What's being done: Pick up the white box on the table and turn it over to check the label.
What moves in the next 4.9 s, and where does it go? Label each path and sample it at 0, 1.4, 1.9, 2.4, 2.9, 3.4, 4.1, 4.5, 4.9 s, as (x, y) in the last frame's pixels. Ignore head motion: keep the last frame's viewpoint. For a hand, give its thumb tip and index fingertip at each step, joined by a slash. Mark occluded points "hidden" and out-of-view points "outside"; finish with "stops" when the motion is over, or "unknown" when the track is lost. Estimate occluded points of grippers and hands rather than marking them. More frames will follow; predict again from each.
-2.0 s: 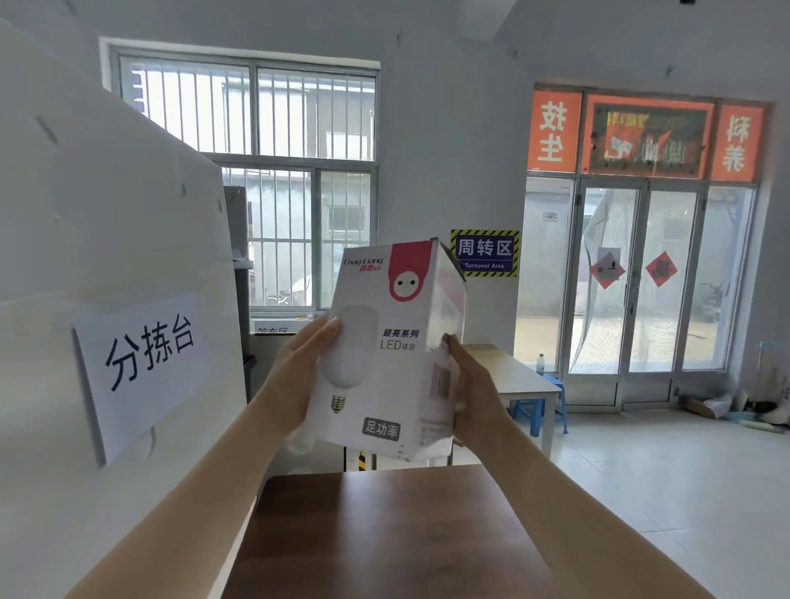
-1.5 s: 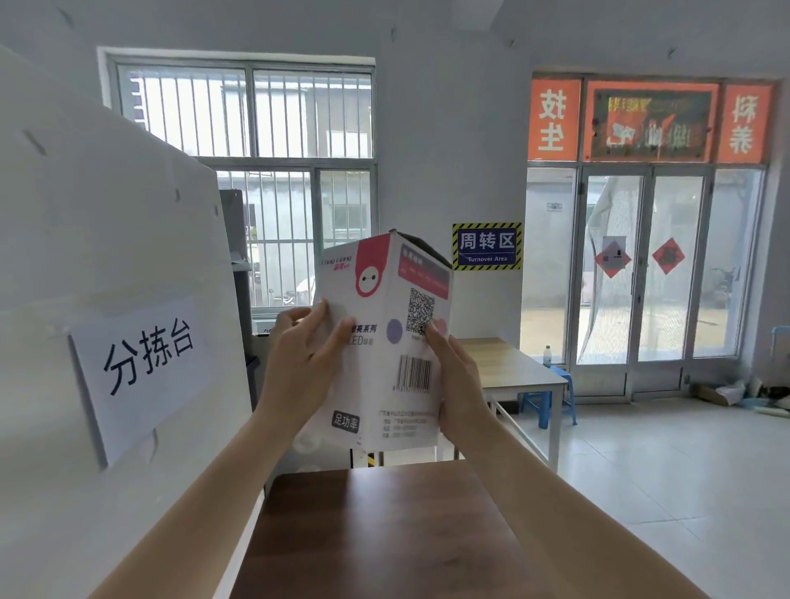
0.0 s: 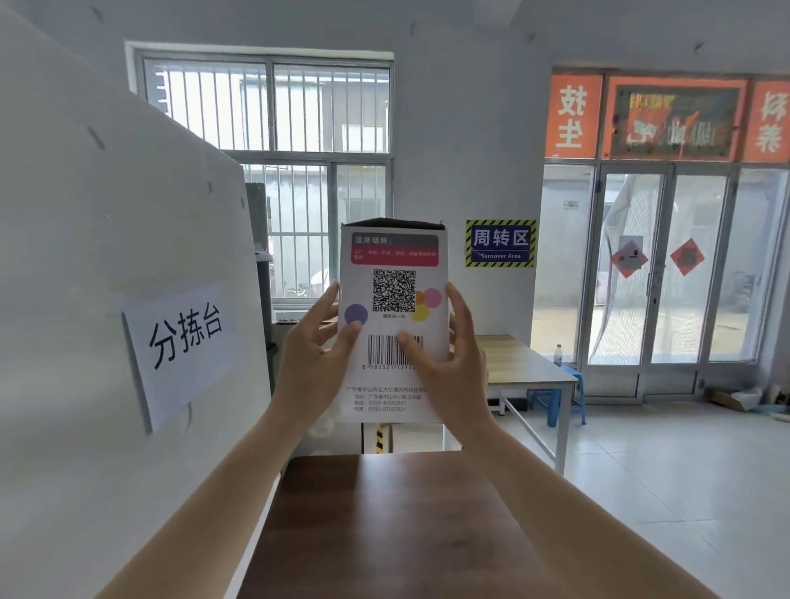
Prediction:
left hand: (359, 321)/(338, 277) (392, 334)/(337, 302) (370, 337)/(355, 287) (337, 321)/(332, 281) (324, 334)/(332, 295) (239, 351)/(242, 309) (247, 320)/(244, 275) (156, 366)/(153, 294) unknown
right hand: (396, 334)/(443, 279) (373, 378)/(412, 314) (392, 359)/(418, 301) (389, 354)/(418, 293) (398, 353)/(416, 301) (321, 367)/(345, 312) (336, 340)/(364, 283) (288, 363)/(314, 294) unknown

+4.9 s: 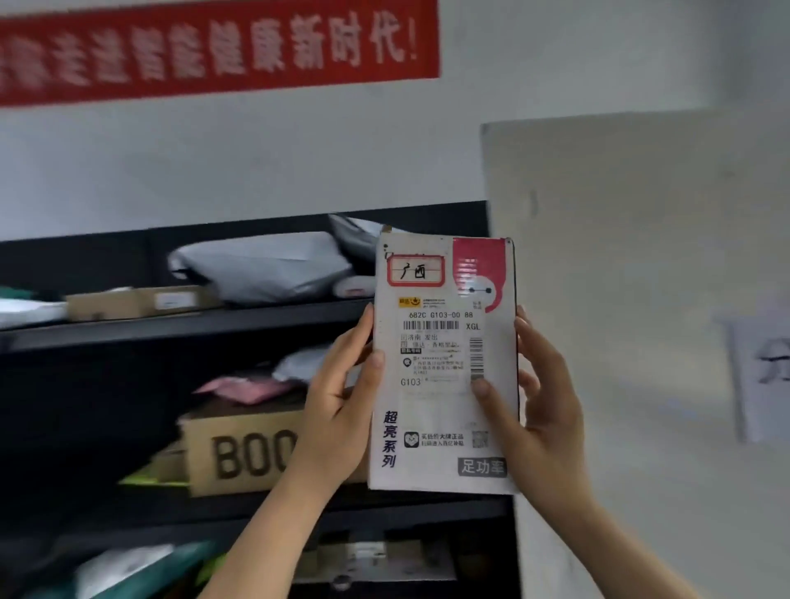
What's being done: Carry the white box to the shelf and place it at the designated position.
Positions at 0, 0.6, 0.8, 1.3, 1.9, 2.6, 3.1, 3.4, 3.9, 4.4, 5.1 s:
left hand: (384, 352)/(378, 305) outside unknown
right hand: (477, 380)/(507, 321) outside outside unknown

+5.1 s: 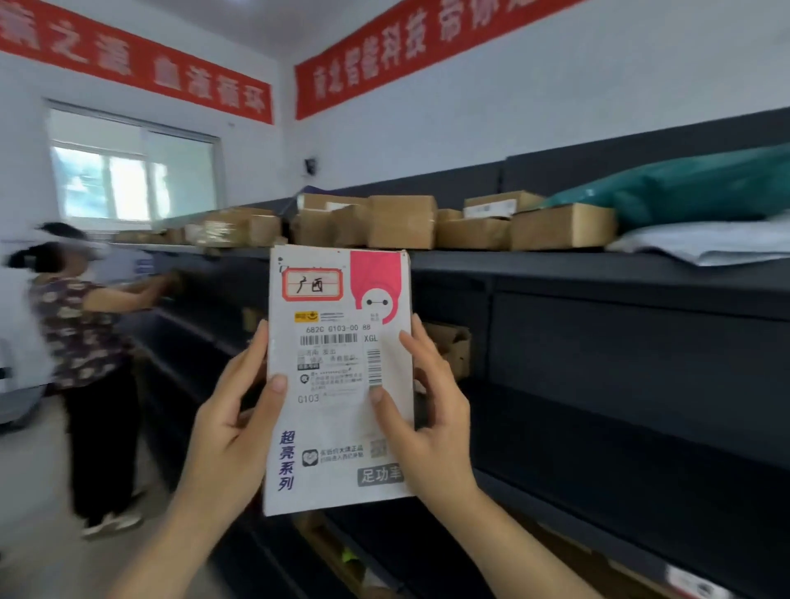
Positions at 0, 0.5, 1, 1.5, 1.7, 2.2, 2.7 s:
left hand: (283, 381)/(269, 321) (387, 438)/(388, 364) outside/(549, 471) (686, 532)/(670, 484) (675, 460)/(692, 459) (649, 370)/(676, 374) (661, 373)/(679, 383)
right hand: (376, 383)/(399, 324) (503, 487)/(552, 422) outside outside outside outside (775, 417)/outside

